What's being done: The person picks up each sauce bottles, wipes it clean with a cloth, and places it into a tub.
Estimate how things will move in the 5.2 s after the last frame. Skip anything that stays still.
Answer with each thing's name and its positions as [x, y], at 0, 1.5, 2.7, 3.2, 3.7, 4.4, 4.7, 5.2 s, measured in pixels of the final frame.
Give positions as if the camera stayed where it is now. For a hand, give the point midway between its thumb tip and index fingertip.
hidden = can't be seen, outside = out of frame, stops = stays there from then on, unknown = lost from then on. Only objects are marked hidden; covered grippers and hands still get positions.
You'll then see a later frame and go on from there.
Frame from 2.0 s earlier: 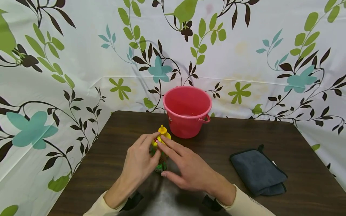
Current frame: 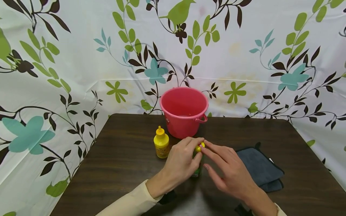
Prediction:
dark blue-grey cloth: [258, 169] [258, 169] [254, 167] [255, 165] [248, 158] [229, 147] [222, 148] [207, 155]
right hand: [197, 158] [219, 158] [231, 163] [235, 159] [239, 152] [235, 134] [228, 134] [207, 141]

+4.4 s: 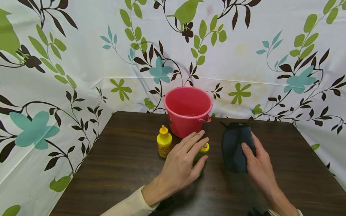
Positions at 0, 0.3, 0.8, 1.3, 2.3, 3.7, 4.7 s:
dark blue-grey cloth: [237, 148] [230, 149] [215, 156] [213, 157] [211, 166] [213, 169] [217, 151]
right hand: [240, 135] [233, 136] [211, 142] [205, 143] [200, 156] [200, 161] [213, 141]

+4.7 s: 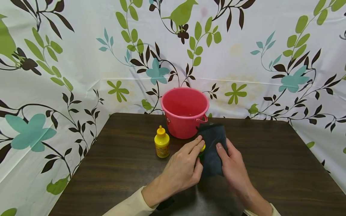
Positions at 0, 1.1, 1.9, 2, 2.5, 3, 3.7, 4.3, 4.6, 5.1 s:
dark blue-grey cloth: [213, 150] [217, 149] [205, 153] [204, 154] [204, 156] [204, 166] [210, 167] [205, 170] [207, 163] [211, 148]
right hand: [209, 140] [213, 138] [197, 139] [197, 139] [196, 145] [197, 156] [195, 162] [197, 157] [200, 149] [209, 137]

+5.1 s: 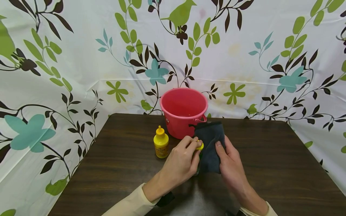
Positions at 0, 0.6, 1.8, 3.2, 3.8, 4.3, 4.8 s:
dark blue-grey cloth: [210, 148] [214, 148] [205, 154] [204, 168] [208, 168] [208, 168] [205, 168]
right hand: [208, 137] [213, 137] [201, 140] [195, 159] [195, 161] [196, 160] [198, 152]

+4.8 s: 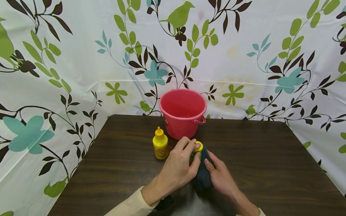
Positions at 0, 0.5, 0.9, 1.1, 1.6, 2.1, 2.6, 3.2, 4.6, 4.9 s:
dark blue-grey cloth: [204, 169] [207, 157] [212, 149] [212, 149] [208, 154] [204, 156] [202, 162] [201, 168] [202, 169] [205, 159]
right hand: [197, 153] [204, 144] [213, 135] [213, 137] [206, 140] [197, 141] [194, 147] [195, 157] [196, 151] [202, 146]

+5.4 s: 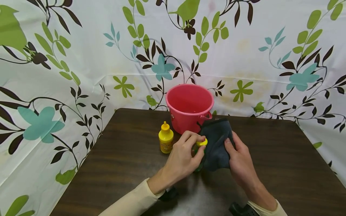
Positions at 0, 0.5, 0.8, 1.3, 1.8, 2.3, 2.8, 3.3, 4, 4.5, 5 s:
dark blue-grey cloth: [216, 145] [215, 146] [211, 149] [207, 150] [207, 154] [205, 163] [207, 166] [207, 166] [208, 160] [212, 147] [217, 143]
right hand: [218, 132] [215, 133] [209, 135] [200, 137] [198, 141] [200, 151] [199, 156] [200, 156] [203, 144] [211, 135] [222, 130]

